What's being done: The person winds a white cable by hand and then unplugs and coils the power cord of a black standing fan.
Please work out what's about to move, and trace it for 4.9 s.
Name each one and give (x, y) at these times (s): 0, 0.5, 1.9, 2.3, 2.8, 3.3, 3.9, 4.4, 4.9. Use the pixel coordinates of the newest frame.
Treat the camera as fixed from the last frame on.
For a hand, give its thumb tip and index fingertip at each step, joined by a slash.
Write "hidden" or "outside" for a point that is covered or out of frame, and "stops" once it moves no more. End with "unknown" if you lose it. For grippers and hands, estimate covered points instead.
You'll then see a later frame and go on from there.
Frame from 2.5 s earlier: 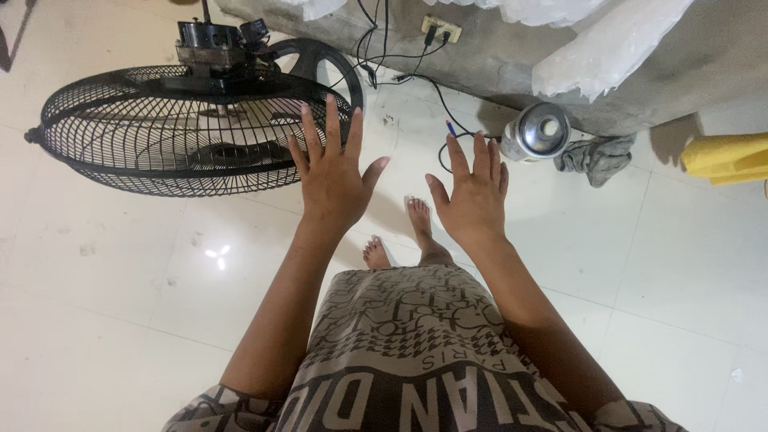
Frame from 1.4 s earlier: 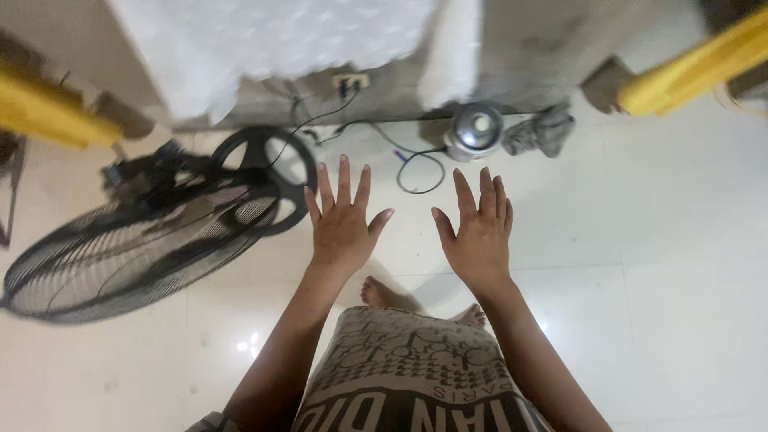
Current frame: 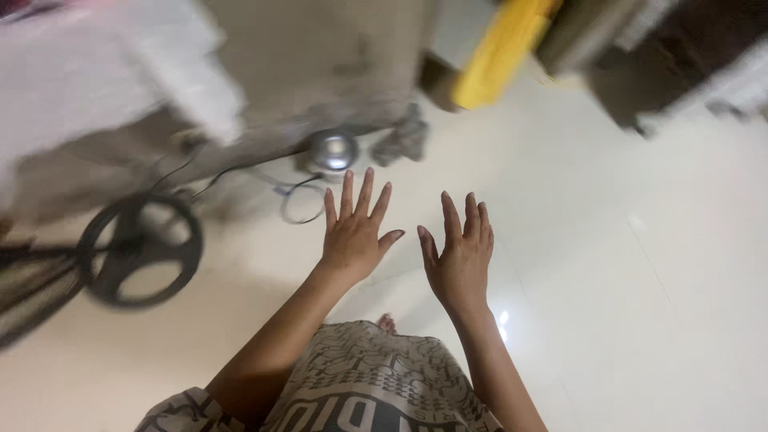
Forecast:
black fan power cord: (166, 178) (166, 178) (166, 178) (166, 178) (166, 178) (210, 153) (189, 197) (199, 221) (148, 206)
left hand: (403, 233)/(388, 185) (177, 269)/(134, 242) (143, 209)/(114, 194) (188, 198)/(162, 185) (205, 170)/(193, 155) (203, 163)/(204, 158) (212, 159)/(214, 157) (216, 216)/(218, 213) (158, 219)/(149, 209)
right hand: (421, 229)/(446, 195) (171, 265)/(169, 220) (141, 203)/(126, 178) (189, 194)/(182, 173) (213, 158)/(214, 146) (207, 133)/(211, 138) (219, 131)/(220, 137) (237, 188)/(236, 193) (154, 185)/(155, 185)

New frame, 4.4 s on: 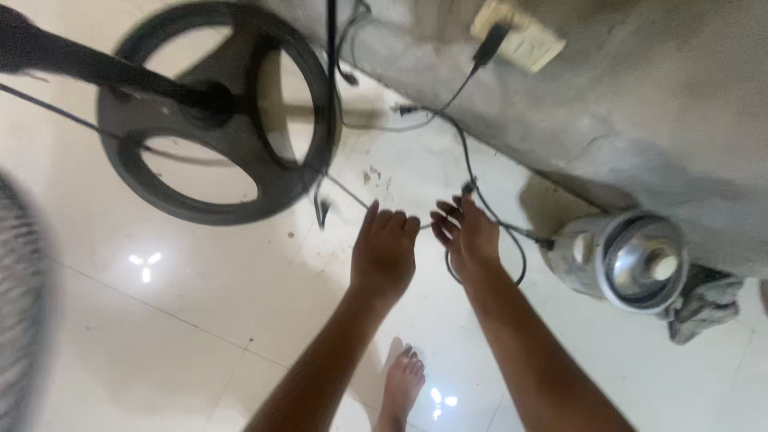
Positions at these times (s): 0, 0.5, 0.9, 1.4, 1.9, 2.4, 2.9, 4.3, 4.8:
left hand: (404, 235)/(411, 231) outside/(431, 358) unknown
right hand: (469, 200)/(455, 203) (683, 392)/(606, 316) unknown

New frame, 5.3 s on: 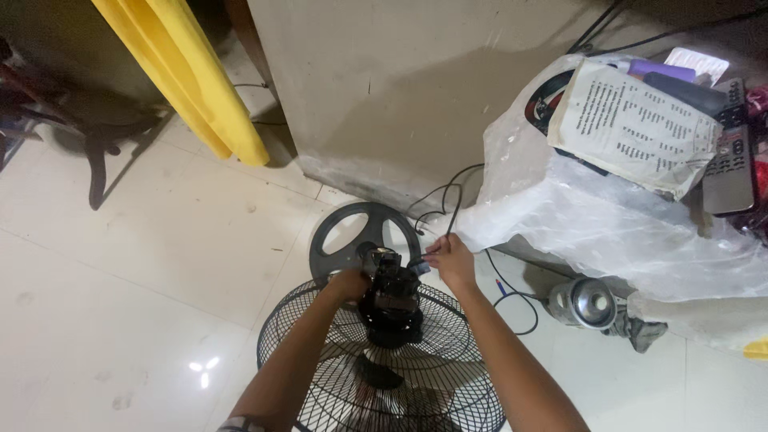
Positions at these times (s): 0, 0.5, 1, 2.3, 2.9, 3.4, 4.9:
black fan power cord: (449, 228) (434, 234) (448, 247) (444, 246) (391, 218) (365, 251) (413, 307)
left hand: (369, 281)/(365, 278) (372, 266)/(378, 245) (384, 259)/(399, 244) (367, 285)/(368, 278) (375, 287)/(380, 258) (373, 280)/(374, 268) (367, 327)/(374, 313)
right hand: (440, 241)/(435, 247) (428, 250)/(425, 257) (441, 268)/(438, 273) (441, 254)/(437, 257) (355, 250)/(368, 246) (356, 276)/(369, 275) (448, 291)/(440, 299)

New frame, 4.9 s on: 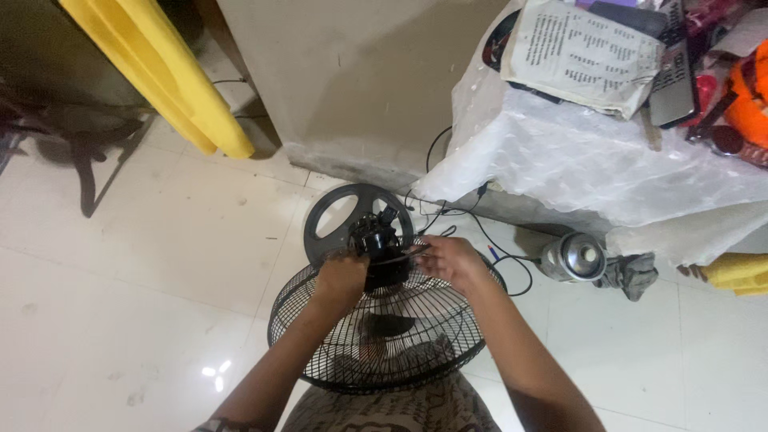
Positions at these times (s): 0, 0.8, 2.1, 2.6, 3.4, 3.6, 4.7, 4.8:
black fan power cord: (396, 257) (383, 219) (343, 237) (360, 318) (489, 216) (532, 205) (430, 139) (415, 138)
left hand: (354, 280)/(360, 267) (367, 279)/(367, 266) (287, 232)/(278, 212) (385, 265)/(391, 245) (394, 248)/(387, 249) (404, 243)/(400, 241) (390, 206)/(373, 201) (381, 201)/(374, 205)
right hand: (428, 238)/(421, 247) (398, 223)/(398, 223) (319, 280)/(329, 269) (362, 322)/(362, 312) (603, 189)/(572, 174) (634, 191)/(613, 179) (429, 207)/(431, 203) (426, 209)/(428, 203)

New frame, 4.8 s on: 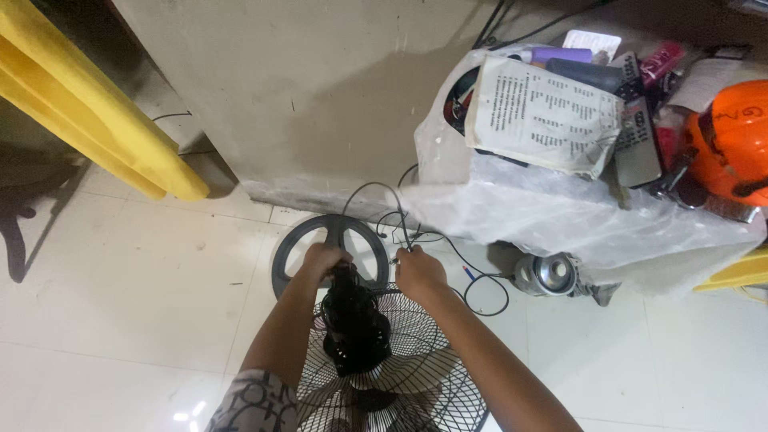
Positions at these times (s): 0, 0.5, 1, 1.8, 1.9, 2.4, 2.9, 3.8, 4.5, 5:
black fan power cord: (382, 187) (333, 276) (180, 268) (392, 203) (405, 210) (405, 264) (385, 238) (322, 310) (404, 299) (373, 300)
left hand: (352, 253)/(344, 257) (283, 280)/(288, 279) (226, 305)/(241, 301) (387, 356)/(387, 354) (402, 344)/(399, 342) (400, 304)/(394, 255) (361, 237)/(364, 231) (308, 345)/(305, 344) (403, 301)/(391, 299) (406, 313)/(394, 320)
right hand: (399, 267)/(401, 259) (373, 276)/(373, 272) (262, 287)/(262, 272) (414, 211)/(409, 205) (428, 217)/(424, 214) (422, 268)/(418, 265) (416, 263)/(406, 243) (356, 309)/(344, 284) (457, 306)/(450, 297) (416, 326)/(420, 303)

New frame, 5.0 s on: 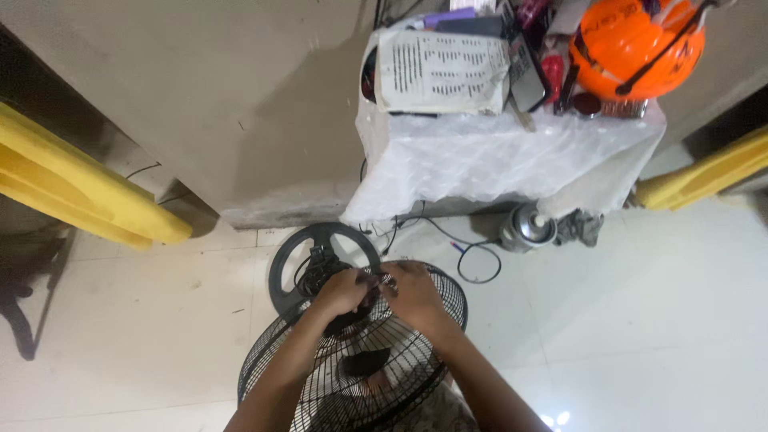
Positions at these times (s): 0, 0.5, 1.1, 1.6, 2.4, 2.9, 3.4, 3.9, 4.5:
left hand: (375, 280)/(369, 290) (413, 285)/(398, 241) (609, 391)/(607, 327) outside outside outside outside outside outside
right hand: (383, 287)/(383, 266) (416, 289)/(428, 260) (614, 394)/(658, 371) outside outside outside outside outside outside

